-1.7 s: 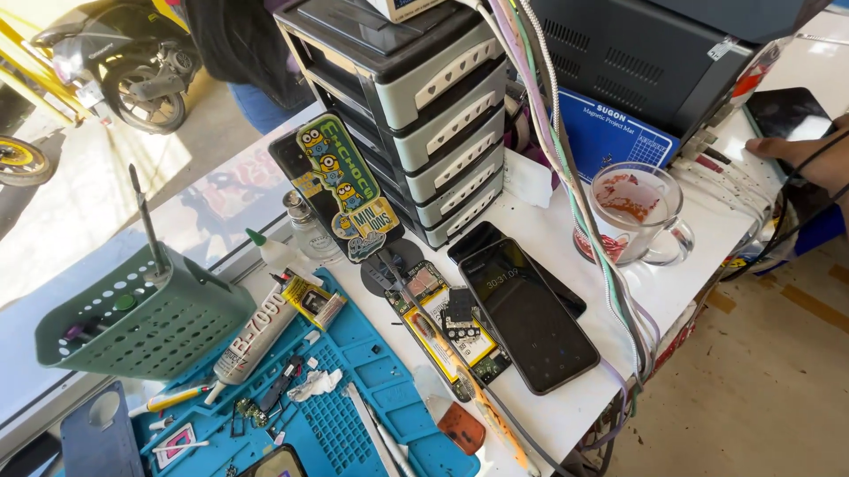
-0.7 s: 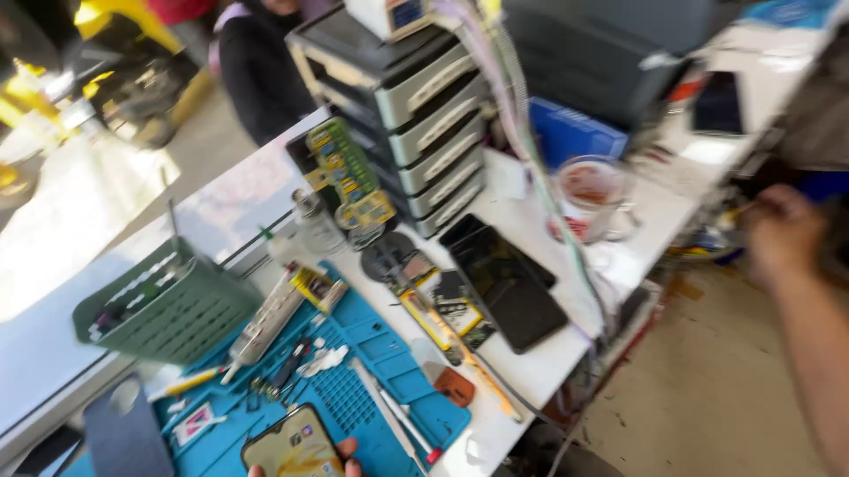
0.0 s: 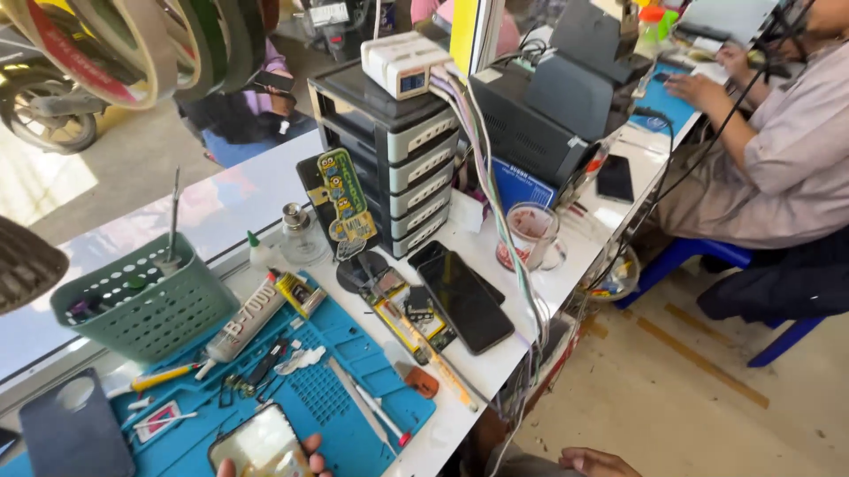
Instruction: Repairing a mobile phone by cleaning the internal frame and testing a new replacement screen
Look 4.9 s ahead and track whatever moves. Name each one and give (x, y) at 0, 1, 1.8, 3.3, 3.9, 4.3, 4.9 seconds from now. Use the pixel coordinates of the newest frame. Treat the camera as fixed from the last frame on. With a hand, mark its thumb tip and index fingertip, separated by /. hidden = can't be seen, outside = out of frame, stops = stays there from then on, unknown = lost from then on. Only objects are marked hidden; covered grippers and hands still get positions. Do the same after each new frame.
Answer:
right hand: (573, 457)/(563, 451) outside outside/(349, 476) outside outside (662, 467)/(664, 431) outside

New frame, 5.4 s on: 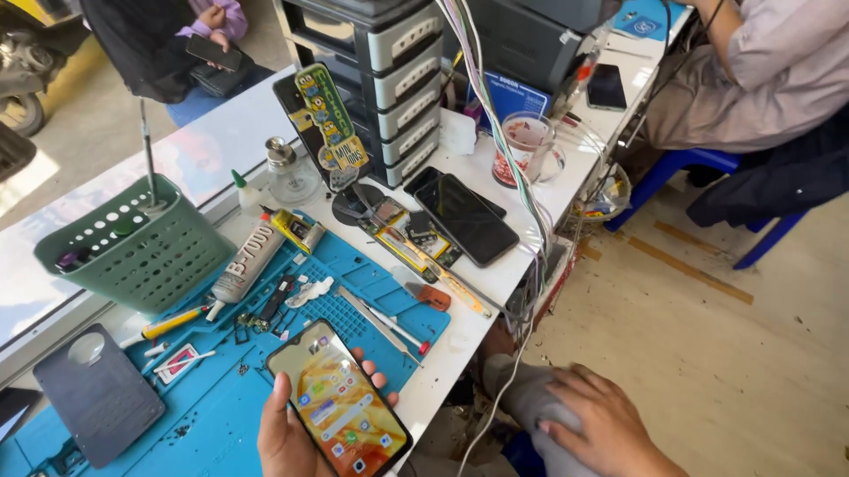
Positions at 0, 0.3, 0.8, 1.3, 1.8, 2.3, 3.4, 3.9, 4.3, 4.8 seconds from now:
smartphone with orange wallpaper and white cable: (337, 401) (341, 406) (341, 401) (334, 403) (325, 407) (299, 408) (305, 408) (310, 406) (327, 401) (348, 351)
left hand: (280, 374)/(355, 350) (283, 372)/(358, 348) (281, 376)/(355, 350) (272, 374)/(347, 345) (261, 379)/(335, 348) (238, 391)/(306, 349) (255, 401)/(309, 349) (271, 401)/(321, 353) (271, 410)/(323, 368) (365, 471)/(339, 403)
right hand: (543, 425)/(544, 383) (556, 450)/(552, 395) (515, 358)/(492, 357) (515, 356)/(499, 365) (520, 381)/(509, 372) (319, 384)/(345, 368) (335, 387)/(300, 381) (344, 377)/(304, 381) (373, 363)/(309, 403) (404, 321)/(331, 349)

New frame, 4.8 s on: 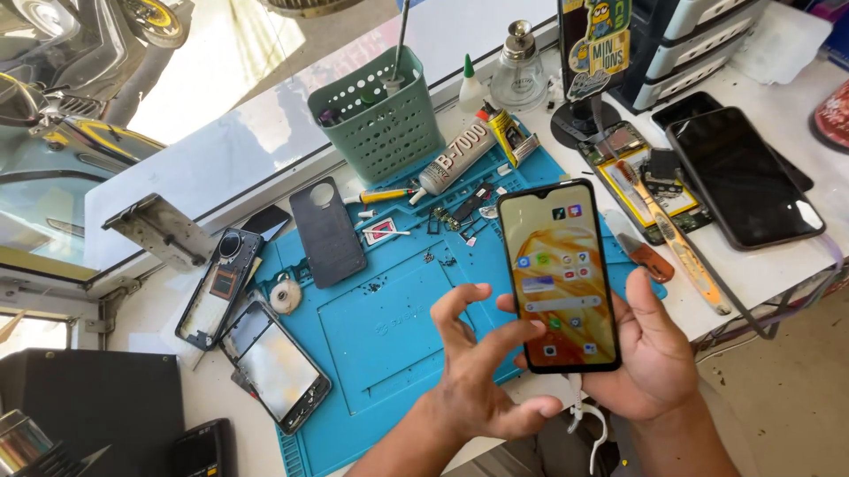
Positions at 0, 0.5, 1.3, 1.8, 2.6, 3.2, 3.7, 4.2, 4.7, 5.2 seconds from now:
smartphone with orange wallpaper and white cable: (560, 278) (563, 278) (571, 281) (573, 278) (557, 288) (546, 297) (525, 314) (511, 324) (535, 312) (575, 297)
left hand: (555, 404)/(535, 325) (596, 429)/(575, 334) (586, 405)/(559, 328) (587, 405)/(561, 326) (567, 373)/(534, 300) (547, 351)/(506, 273) (530, 331)/(485, 256) (552, 361)/(503, 262) (591, 409)/(548, 291) (644, 469)/(611, 344)
right hand: (641, 271)/(542, 268) (646, 277)/(548, 275) (643, 278)/(538, 277) (643, 279)/(541, 278) (629, 288)/(547, 279) (611, 298)/(524, 287) (578, 311)/(512, 299) (567, 314)/(490, 299) (607, 299)/(523, 282) (654, 289)/(555, 285)

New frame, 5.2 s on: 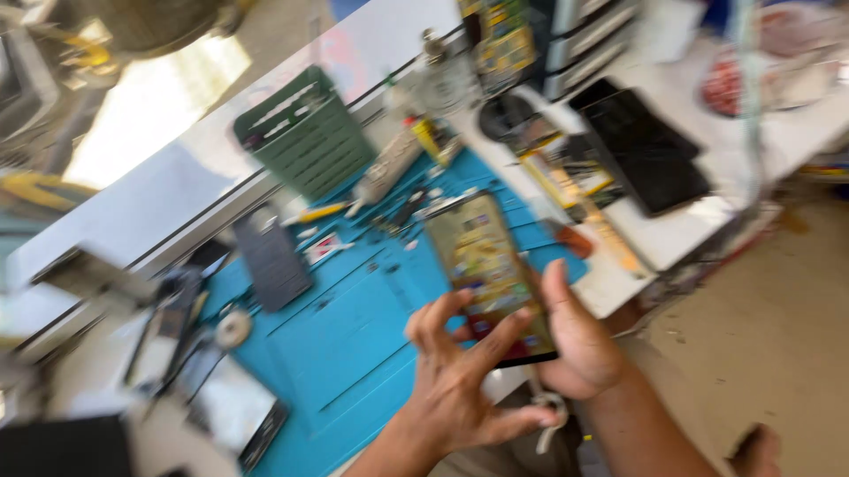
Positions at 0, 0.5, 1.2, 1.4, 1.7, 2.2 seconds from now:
left hand: (557, 427)/(522, 319) (523, 335)/(460, 313) (512, 331)/(450, 310) (515, 330)/(452, 310) (515, 330)/(452, 311) (508, 327)/(446, 311)
right hand: (552, 262)/(470, 273) (557, 254)/(460, 268) (549, 257)/(453, 289) (548, 255)/(447, 289) (548, 258)/(453, 287) (534, 267)/(462, 303)

